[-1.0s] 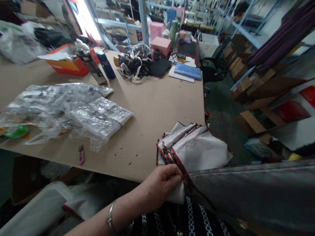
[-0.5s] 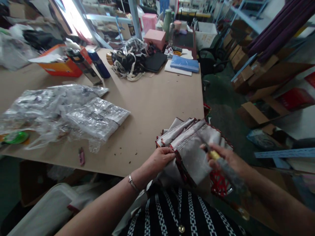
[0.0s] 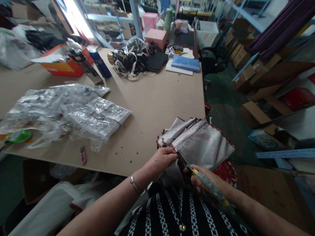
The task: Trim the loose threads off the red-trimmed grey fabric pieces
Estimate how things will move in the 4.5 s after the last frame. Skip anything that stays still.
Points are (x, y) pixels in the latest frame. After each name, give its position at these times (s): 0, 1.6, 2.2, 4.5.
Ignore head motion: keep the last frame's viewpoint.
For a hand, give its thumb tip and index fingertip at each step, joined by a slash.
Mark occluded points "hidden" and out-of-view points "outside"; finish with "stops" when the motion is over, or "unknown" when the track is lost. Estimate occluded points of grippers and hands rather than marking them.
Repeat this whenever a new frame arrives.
yellow-handled scissors: (197, 173) (287, 107) (200, 176) hidden
red-trimmed grey fabric piece: (171, 174) (229, 154) (203, 148) hidden
red-trimmed grey fabric piece: hidden (160, 203) (165, 177) (205, 164)
left hand: (179, 157)/(178, 160) (181, 170)/(181, 175) (175, 155)/(174, 158) (180, 157)/(180, 159)
right hand: (190, 178)/(184, 174) (261, 110)/(259, 100) (194, 183)/(188, 178) unknown

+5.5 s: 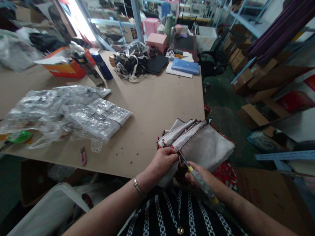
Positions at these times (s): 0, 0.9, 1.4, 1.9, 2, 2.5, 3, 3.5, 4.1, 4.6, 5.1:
yellow-handled scissors: (192, 170) (187, 143) (219, 130) (247, 119) (252, 116) (201, 175) (195, 172) (189, 167) (198, 149) (234, 130) (268, 111)
red-trimmed grey fabric piece: (168, 176) (170, 169) (233, 155) (215, 164) (206, 162) (208, 150) (208, 150) (208, 150) (208, 150) hidden hidden
red-trimmed grey fabric piece: hidden hidden hidden (164, 182) (167, 176) (168, 172) (168, 173) (170, 173) (176, 167) (200, 156) (219, 154)
left hand: (180, 157)/(179, 158) (178, 144)/(177, 145) (172, 187)/(173, 187) (182, 162)/(181, 167) (181, 156)/(179, 160) (179, 152)/(177, 155) (176, 150)/(175, 154) (177, 152)/(176, 156) (178, 152)/(177, 156) (154, 181)/(152, 185) (181, 158)/(180, 162)
right hand: (185, 175)/(180, 169) (178, 151)/(177, 139) unknown

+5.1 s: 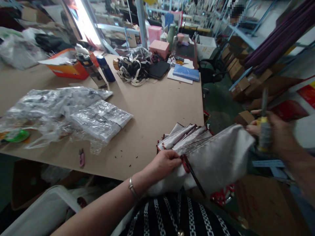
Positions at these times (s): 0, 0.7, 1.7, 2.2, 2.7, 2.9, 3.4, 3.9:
yellow-handled scissors: (264, 121) (198, 176) (192, 146) (210, 143) (225, 140) (230, 139) (198, 179) (192, 173)
red-trimmed grey fabric piece: (219, 161) (208, 154) (208, 154) (208, 154) (208, 154) hidden hidden hidden
red-trimmed grey fabric piece: (167, 184) (169, 177) (175, 169) (245, 178) (222, 161) (204, 157) (206, 152) (206, 152)
red-trimmed grey fabric piece: hidden hidden hidden hidden (171, 181) (174, 176) stops
left hand: (182, 163)/(181, 167) (180, 157)/(180, 161) (174, 153)/(174, 148) (173, 205)/(179, 196) (182, 166)/(182, 171) (179, 158)/(178, 162) stops
right hand: (246, 123)/(250, 113) (193, 181)/(187, 180) (183, 156)/(178, 141) unknown

